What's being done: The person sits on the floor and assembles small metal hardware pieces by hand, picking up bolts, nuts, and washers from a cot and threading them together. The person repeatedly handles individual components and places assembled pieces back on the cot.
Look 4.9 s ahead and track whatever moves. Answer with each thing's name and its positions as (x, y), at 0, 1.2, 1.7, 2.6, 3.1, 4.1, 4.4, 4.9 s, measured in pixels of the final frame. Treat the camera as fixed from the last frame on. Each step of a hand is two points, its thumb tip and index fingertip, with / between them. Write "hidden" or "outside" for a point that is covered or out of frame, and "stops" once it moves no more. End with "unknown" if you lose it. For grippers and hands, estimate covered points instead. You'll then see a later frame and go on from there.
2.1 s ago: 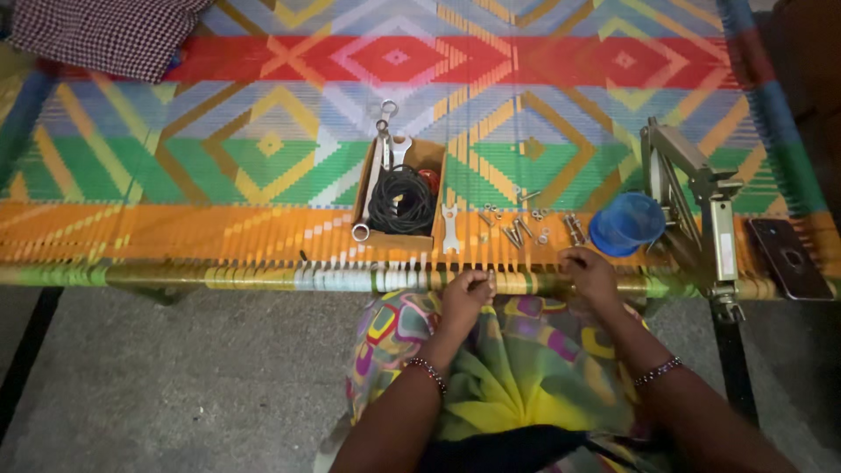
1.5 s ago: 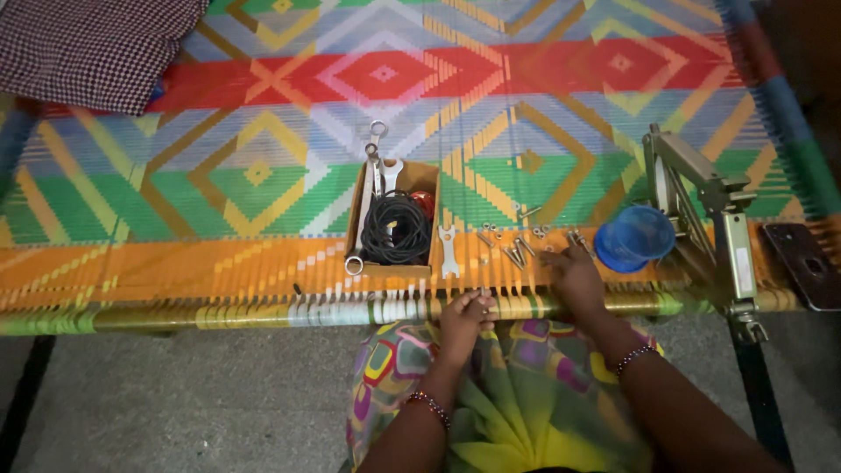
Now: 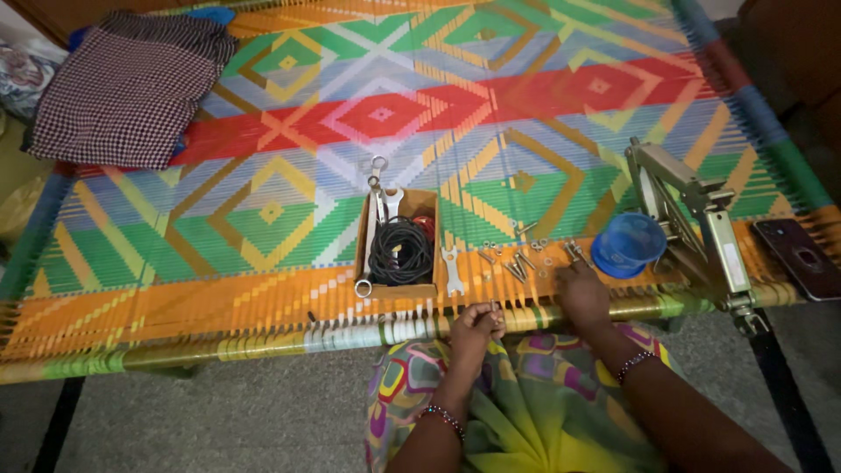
long steel bolt: (494, 315) (516, 314) (518, 314) (521, 310) (520, 306) (522, 305) (521, 309) (535, 302)
left hand: (494, 313)/(496, 309) (510, 321)/(511, 314) (514, 323)/(516, 318) (507, 318)/(501, 297) (503, 314)/(505, 299) (507, 316)/(513, 321) (504, 322)/(507, 323) (500, 314)/(505, 310)
right hand: (558, 289)/(556, 285) (530, 316)/(524, 306) (527, 320)/(521, 310) (519, 323)/(518, 322) (519, 322)/(515, 319) (520, 319)/(517, 317) (541, 300)/(537, 289) (537, 292)/(532, 298)

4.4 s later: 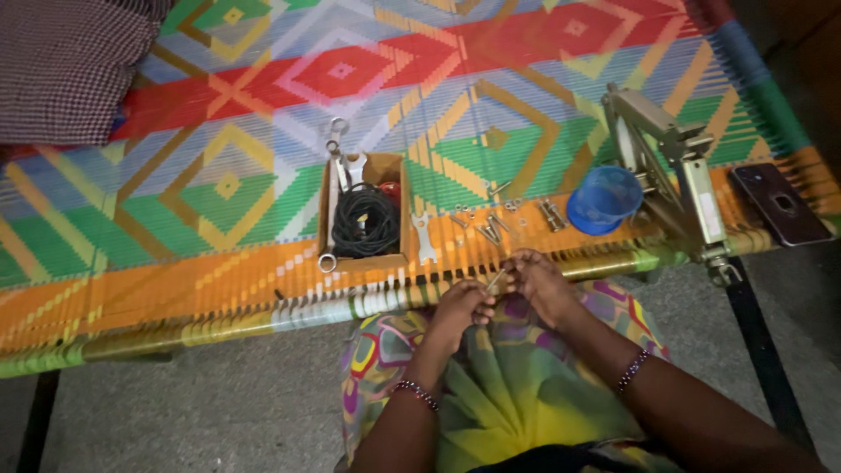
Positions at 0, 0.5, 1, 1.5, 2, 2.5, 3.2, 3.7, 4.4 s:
long steel bolt: (497, 279) (511, 271) (518, 251) (525, 232) stops
left hand: (482, 292)/(485, 293) (477, 284)/(482, 279) (451, 280)/(449, 271) (454, 282)/(452, 273) (465, 275)/(469, 265) (474, 279)/(482, 273) (483, 288)/(484, 281) (489, 291)/(490, 288) (485, 291)/(477, 282)
right hand: (518, 268)/(515, 256) (514, 260)/(509, 266) (527, 236)/(542, 234) (469, 237)/(477, 230) (490, 256)/(493, 260) (498, 280)/(496, 269) (517, 259)/(512, 252) (496, 278)/(489, 256) (495, 278)/(485, 257)

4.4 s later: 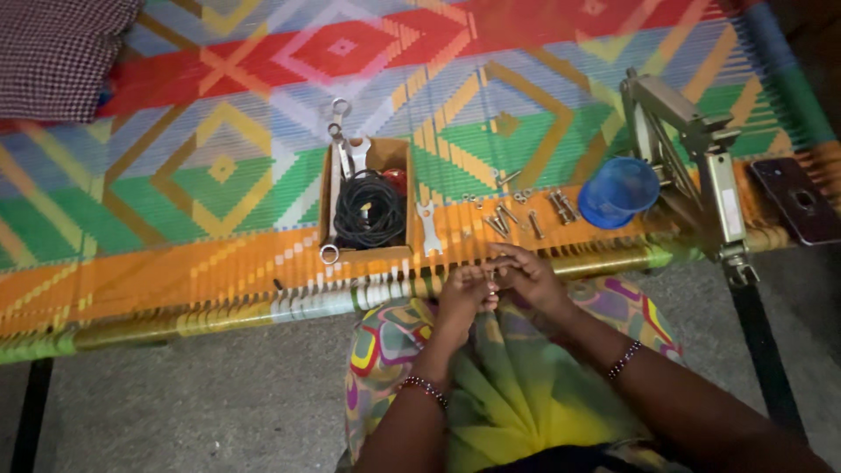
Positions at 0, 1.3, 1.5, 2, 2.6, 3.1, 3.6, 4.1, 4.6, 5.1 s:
left hand: (491, 282)/(483, 272) (485, 275)/(482, 266) (487, 275)/(486, 270) (487, 274)/(487, 269) (487, 279)/(475, 266) (476, 270)/(474, 262) (473, 269)/(466, 265) stops
right hand: (503, 270)/(493, 247) (491, 285)/(485, 242) (493, 285)/(485, 238) (490, 280)/(486, 269) (485, 282)/(481, 271) (484, 279)/(483, 270) (492, 272)/(487, 264) (536, 208)/(529, 196) (536, 208)/(534, 195) (543, 207)/(539, 202)

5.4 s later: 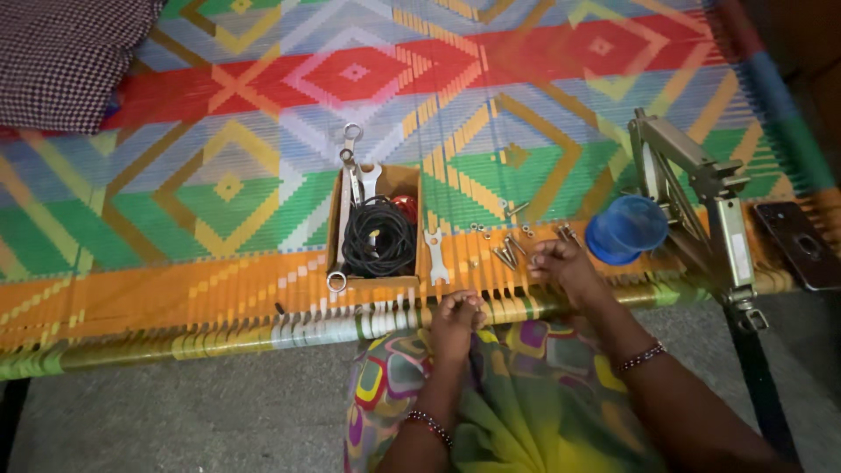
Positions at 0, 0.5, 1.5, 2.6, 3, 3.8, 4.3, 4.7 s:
flat steel washer: (473, 261) (473, 261) (473, 261) (477, 263) (474, 264) (525, 258) (540, 261) (540, 261)
right hand: (539, 256)/(539, 250) (558, 250)/(553, 238) (542, 258)/(536, 257) (480, 261)/(474, 254) (481, 263)/(471, 253) (525, 262)/(524, 257) (553, 248)/(549, 239) (532, 235)/(538, 236)

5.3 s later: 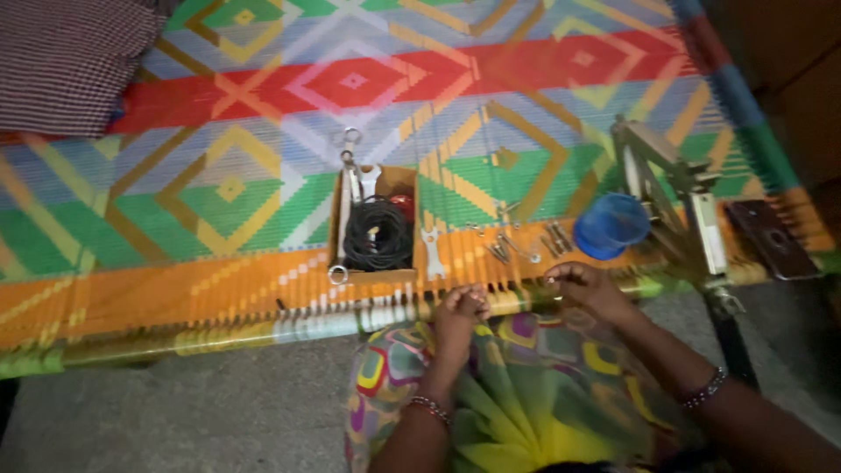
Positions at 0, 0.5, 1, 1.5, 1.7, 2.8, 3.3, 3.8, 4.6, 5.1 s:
steel hex nut: hidden (547, 301) (537, 321) (526, 329) (525, 330) (526, 333) hidden hidden hidden (525, 338)
left hand: (476, 292)/(481, 289) (478, 300)/(481, 296) (504, 327)/(507, 324) (511, 335)/(518, 337) (515, 337)/(522, 340) (517, 334)/(528, 343) (520, 342)/(529, 347) (517, 340)/(528, 344) (518, 345)/(527, 347) (519, 343)/(521, 337)
right hand: (557, 283)/(552, 275) (553, 302)/(544, 294) (544, 325)/(529, 318) (537, 333)/(521, 321) (537, 332)/(521, 320) (538, 334)/(522, 325) (531, 335)/(526, 331) (537, 339)/(523, 334) (529, 347)/(529, 335) (537, 343)/(521, 324)

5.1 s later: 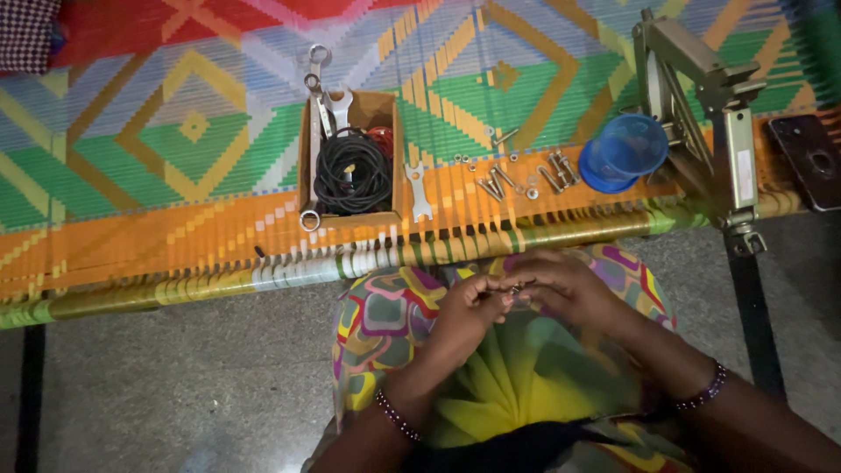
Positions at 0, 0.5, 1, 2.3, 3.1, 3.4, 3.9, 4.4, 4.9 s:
steel bolt: (514, 290) (512, 295) hidden hidden (529, 270) (521, 279) (517, 284) stops
steel hex nut: (513, 290) (511, 295) (510, 292) (488, 266) (497, 277) (506, 283) (507, 286) stops
left hand: (506, 295)/(510, 288) (507, 301)/(509, 290) (506, 302)/(508, 293) (482, 276)/(493, 267) (500, 288)/(507, 270) (506, 291)/(508, 274) (506, 293)/(506, 281) (507, 293)/(508, 283) (506, 295)/(516, 290)
right hand: (524, 297)/(505, 278) (516, 310)/(507, 285) (526, 289)/(516, 269) (558, 245)/(551, 248) (537, 278)/(531, 257) (535, 284)/(526, 268) (530, 291)/(523, 275) (537, 286)/(521, 271) (536, 286)/(519, 277)

